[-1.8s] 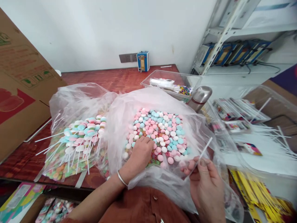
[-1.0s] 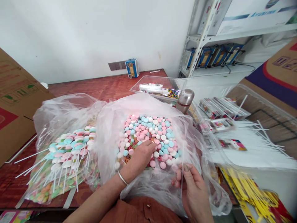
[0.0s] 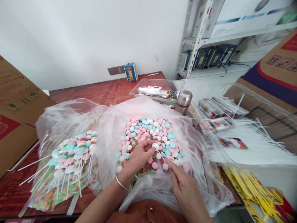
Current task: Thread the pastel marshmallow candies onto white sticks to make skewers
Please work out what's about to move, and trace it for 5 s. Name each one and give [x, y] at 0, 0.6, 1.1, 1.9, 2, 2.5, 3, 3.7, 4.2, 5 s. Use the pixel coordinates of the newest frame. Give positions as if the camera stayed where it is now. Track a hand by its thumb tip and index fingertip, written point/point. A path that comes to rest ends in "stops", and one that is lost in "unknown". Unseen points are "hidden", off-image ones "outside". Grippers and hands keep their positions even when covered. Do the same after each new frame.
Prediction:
white stick for candy skewer: [163, 159] [164, 159] [163, 161] [147, 170] [148, 170] [154, 168] [155, 164] [154, 165] [164, 160] [174, 159]
pink and white marshmallow: [156, 147] [158, 149] [163, 158] [148, 170] [149, 170] [154, 168] [155, 164] [154, 165] [164, 160] [174, 160]
left hand: [157, 148]/[156, 143] [157, 154]/[160, 148] [156, 165]/[159, 154] [138, 162]/[140, 162] [140, 163]/[142, 163] [141, 162]/[144, 160] [143, 160]/[143, 158] [150, 160]/[151, 162] [145, 153]/[148, 153] [158, 141]/[160, 141]
right hand: [173, 171]/[164, 159] [171, 170]/[163, 159] [163, 162]/[164, 168] [153, 176]/[153, 184] [154, 176]/[152, 183] [158, 173]/[158, 180] [160, 173]/[156, 171] [163, 177]/[154, 167] [164, 164]/[161, 169] [174, 162]/[171, 167]

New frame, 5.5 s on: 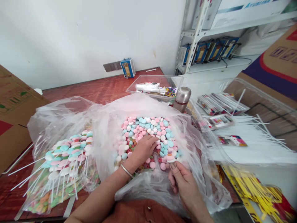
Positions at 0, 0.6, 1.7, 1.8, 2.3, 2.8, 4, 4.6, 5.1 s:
white stick for candy skewer: [171, 159] [164, 161] [163, 153] [158, 159] [160, 174] [156, 171] [161, 169] [164, 166] [164, 166]
pink and white marshmallow: [171, 159] [164, 161] [164, 154] [158, 160] [161, 176] [157, 173] [162, 169] [165, 167] [165, 167]
pink and white marshmallow: [157, 142] [156, 142] [160, 147] [154, 153] [156, 166] [151, 165] [156, 162] [160, 158] [159, 159]
left hand: [156, 143]/[159, 141] [156, 145]/[156, 140] [146, 165]/[152, 158] [141, 176]/[146, 178] [138, 158]/[142, 158] [141, 158]/[143, 157] [151, 158]/[153, 157] [149, 149]/[151, 150] [151, 154]/[154, 154]
right hand: [171, 164]/[168, 172] [165, 166]/[160, 173] [163, 159]/[162, 168] [160, 164]/[160, 174] [163, 182]/[162, 194] [161, 181]/[162, 192] [165, 177]/[164, 185] [168, 174]/[168, 183] [169, 175]/[168, 183]

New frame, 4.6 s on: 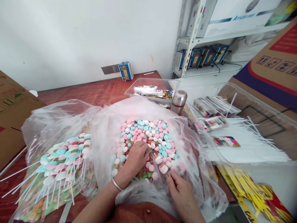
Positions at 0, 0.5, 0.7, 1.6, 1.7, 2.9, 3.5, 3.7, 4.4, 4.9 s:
white stick for candy skewer: [163, 167] [163, 167] [162, 167] [158, 163] [158, 164] [171, 158] [171, 159] [171, 158] [162, 151] [158, 162]
pink and white marshmallow: [164, 168] [163, 169] [162, 168] [159, 165] [159, 166] [172, 160] [171, 160] [172, 160] [163, 154] [160, 165]
pink and white marshmallow: [159, 160] [157, 160] [156, 161] [154, 156] [154, 156] [170, 150] [170, 151] [170, 150] [159, 144] [155, 155]
left hand: [148, 151]/[150, 152] [150, 155]/[152, 156] [148, 156]/[151, 156] [151, 148]/[155, 150] [152, 148]/[156, 152] [158, 131]/[160, 129] [157, 128]/[159, 126] [156, 130]/[159, 127] [155, 148]/[154, 144] [150, 144]/[149, 140]
right hand: [167, 176]/[166, 184] [167, 176]/[166, 185] [169, 178]/[163, 178] [163, 175]/[158, 180] [164, 176]/[159, 181] [172, 164]/[171, 172] [172, 164]/[168, 171] [173, 164]/[170, 172] [165, 160]/[164, 168] [162, 171]/[162, 182]

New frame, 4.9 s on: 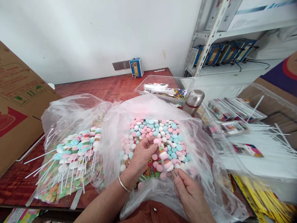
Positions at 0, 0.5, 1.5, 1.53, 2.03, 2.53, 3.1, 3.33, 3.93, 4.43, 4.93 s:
white stick for candy skewer: [168, 163] [167, 162] [161, 158] [161, 157] [159, 157] [150, 150] [73, 142] [76, 141] [77, 140] stops
white stick for candy skewer: hidden hidden hidden hidden hidden hidden [140, 174] [139, 173] [152, 172] [164, 171] [168, 169]
pink and white marshmallow: [169, 166] [169, 166] [162, 163] [162, 162] [160, 160] hidden hidden hidden hidden hidden hidden
pink and white marshmallow: [164, 155] [165, 156] [159, 153] [159, 153] [158, 153] hidden hidden hidden hidden hidden hidden
pink and white marshmallow: [157, 142] [159, 144] [155, 143] [155, 144] [155, 144] [145, 143] hidden hidden hidden [80, 132] [80, 132]
left hand: [160, 143]/[158, 139] [161, 146]/[158, 142] [156, 138]/[158, 144] [157, 138]/[158, 145] [154, 141]/[160, 149] [144, 147]/[149, 143] [82, 136]/[79, 136] [77, 140]/[77, 137] [80, 142]/[78, 134] [145, 160]/[149, 162] [155, 158]/[158, 158]
right hand: [172, 173]/[170, 184] [171, 173]/[169, 181] [165, 172]/[159, 171] [164, 172]/[159, 169] [162, 167]/[158, 165] [152, 172]/[148, 162] [148, 183]/[149, 187] [145, 174]/[145, 180] [167, 164]/[166, 159] [167, 184]/[168, 194] [171, 177]/[171, 185]

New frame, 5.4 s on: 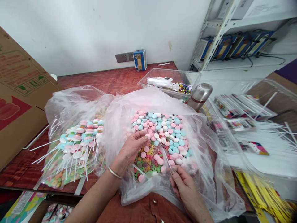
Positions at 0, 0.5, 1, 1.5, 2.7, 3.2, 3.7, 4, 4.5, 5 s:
white stick for candy skewer: [168, 161] [168, 161] [176, 152] [167, 156] [181, 174] [182, 174] [174, 175] [173, 175] [170, 159] [157, 159]
pink and white marshmallow: [148, 136] [156, 136] [165, 146] [161, 143] [159, 140] [161, 141] [161, 142] [166, 149] [168, 154] [156, 158]
left hand: [149, 136]/[149, 134] [157, 137]/[157, 136] [168, 150]/[166, 144] [167, 148]/[163, 141] [162, 142]/[158, 138] [164, 144]/[161, 140] [165, 144]/[162, 142] [169, 151]/[168, 148] [166, 157]/[172, 151] [140, 149]/[144, 145]
right hand: [170, 169]/[169, 175] [170, 168]/[170, 177] [173, 152]/[170, 150] [171, 165]/[166, 165] [182, 181]/[175, 171] [179, 176]/[173, 167] [170, 173]/[165, 159] [169, 168]/[164, 156] [174, 167]/[167, 165] [160, 163]/[157, 171]

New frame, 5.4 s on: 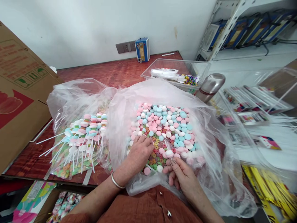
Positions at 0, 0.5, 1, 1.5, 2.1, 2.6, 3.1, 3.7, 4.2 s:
left hand: [155, 149]/[155, 149] [160, 150]/[159, 149] [156, 141]/[156, 143] [152, 141]/[152, 144] [159, 143]/[159, 144] [155, 141]/[157, 143] [157, 149]/[156, 152] [164, 147]/[166, 148] [170, 153]/[174, 152]
right hand: [170, 159]/[167, 165] [169, 160]/[167, 164] [171, 160]/[167, 164] [172, 161]/[173, 172] [169, 165]/[171, 175] [175, 160]/[175, 169] [174, 162]/[176, 175] [173, 163]/[172, 174] [174, 156]/[173, 165]

